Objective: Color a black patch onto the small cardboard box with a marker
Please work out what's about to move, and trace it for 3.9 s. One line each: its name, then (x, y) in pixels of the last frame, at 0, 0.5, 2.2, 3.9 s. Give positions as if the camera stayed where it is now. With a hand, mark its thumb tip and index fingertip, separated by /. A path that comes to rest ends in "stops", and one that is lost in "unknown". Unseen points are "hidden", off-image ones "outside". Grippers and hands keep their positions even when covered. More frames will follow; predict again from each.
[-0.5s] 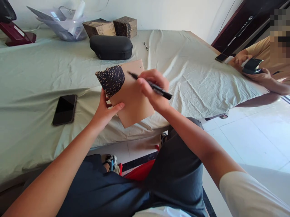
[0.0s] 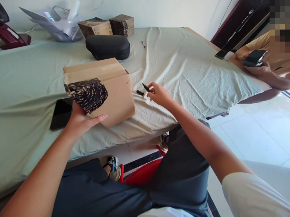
small cardboard box with black patch: (101, 93) (101, 95) (100, 94) (109, 92)
black marker: (148, 90) (147, 95) (139, 92) (152, 99)
black smartphone: (61, 114) (61, 114) (66, 111) (70, 111)
left hand: (109, 116)/(93, 93) (109, 116)/(96, 96) (81, 111)/(62, 109) (85, 106)/(64, 109)
right hand: (148, 94)/(146, 90) (150, 98)/(148, 97) (135, 94)/(130, 83) (128, 116)/(131, 76)

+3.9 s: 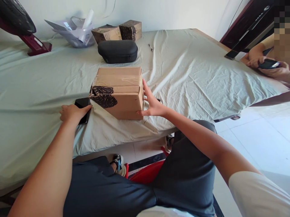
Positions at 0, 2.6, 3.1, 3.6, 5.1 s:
small cardboard box with black patch: (118, 93) (129, 99) (123, 90) (125, 89) (113, 92)
black marker: (158, 100) hidden hidden hidden (147, 95)
left hand: (96, 105)/(78, 109) (112, 107)/(118, 113) unknown
right hand: (135, 116)/(139, 78) (146, 83)/(141, 77) (143, 92)/(139, 88) unknown

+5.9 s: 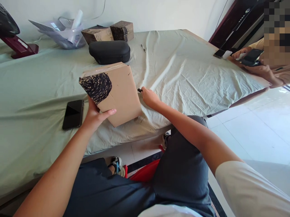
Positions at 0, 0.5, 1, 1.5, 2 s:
small cardboard box with black patch: (112, 93) (119, 94) (123, 95) (131, 97) (131, 97)
black marker: (142, 91) (145, 97) (171, 73) (146, 105) (147, 105)
left hand: (118, 110)/(101, 94) (122, 111)/(105, 93) (125, 107)/(109, 90) (134, 109)/(118, 89) (135, 109)/(119, 88)
right hand: (142, 92)/(141, 94) (147, 102)/(141, 90) (157, 69)/(157, 70) (131, 99)/(126, 95) (132, 101)/(128, 99)

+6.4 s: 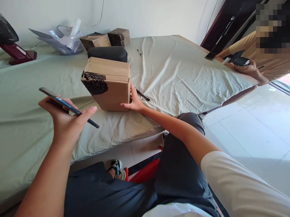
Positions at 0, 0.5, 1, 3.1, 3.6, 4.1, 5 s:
small cardboard box with black patch: (108, 84) (108, 85) (107, 85) (115, 96) (114, 94) (112, 94) (115, 101)
black smartphone: hidden (83, 105) (87, 104) (70, 117) stops
right hand: (119, 106)/(130, 80) (119, 107)/(129, 81) (118, 107)/(129, 81) (137, 82)/(132, 101) (131, 91)/(128, 83) (133, 102)/(132, 81) (135, 118)/(125, 85)

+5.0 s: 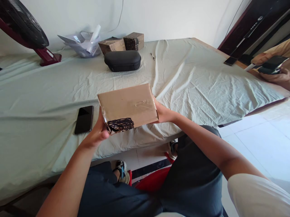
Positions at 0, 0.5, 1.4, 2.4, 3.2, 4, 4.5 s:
small cardboard box with black patch: (128, 108) (125, 104) (120, 102) (140, 106) (136, 104) (127, 102) (114, 98)
black marker: (157, 105) (157, 105) (151, 95) (175, 93) (144, 102) (170, 85) (157, 99)
left hand: (109, 132)/(113, 102) (115, 118)/(113, 98) (117, 111)/(108, 98) (135, 111)/(122, 93) (134, 108)/(119, 94) (125, 107)/(109, 92) (123, 117)/(102, 92)
right hand: (145, 125)/(137, 92) (144, 123)/(140, 88) (151, 96)/(150, 96) (166, 82)/(160, 85) (130, 102)/(128, 101) (159, 84)/(156, 78) (160, 102)/(156, 101)

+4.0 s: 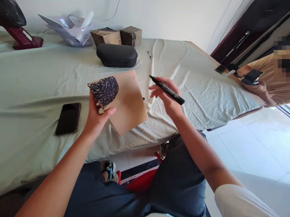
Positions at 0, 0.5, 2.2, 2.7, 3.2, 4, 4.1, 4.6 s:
small cardboard box with black patch: (120, 101) (106, 96) (106, 94) (107, 94) (111, 92) (113, 90) (113, 90) (115, 87)
black marker: (168, 90) (152, 101) stops
black smartphone: (68, 119) (68, 119) (72, 120) (72, 116) (75, 105) (94, 114) (93, 113) (84, 117)
left hand: (118, 108)/(100, 89) (115, 118)/(92, 89) (99, 120)/(83, 104) (85, 112)/(71, 110) (86, 103)/(63, 94) (108, 117)/(85, 103) (106, 114)/(86, 100) (94, 114)/(80, 107)
right hand: (157, 87)/(154, 80) (155, 103)/(151, 102) (144, 100)/(141, 91) (128, 119)/(128, 91) (128, 118)/(131, 90) (128, 115)/(133, 89) (128, 115)/(132, 89) (127, 112)/(133, 88)

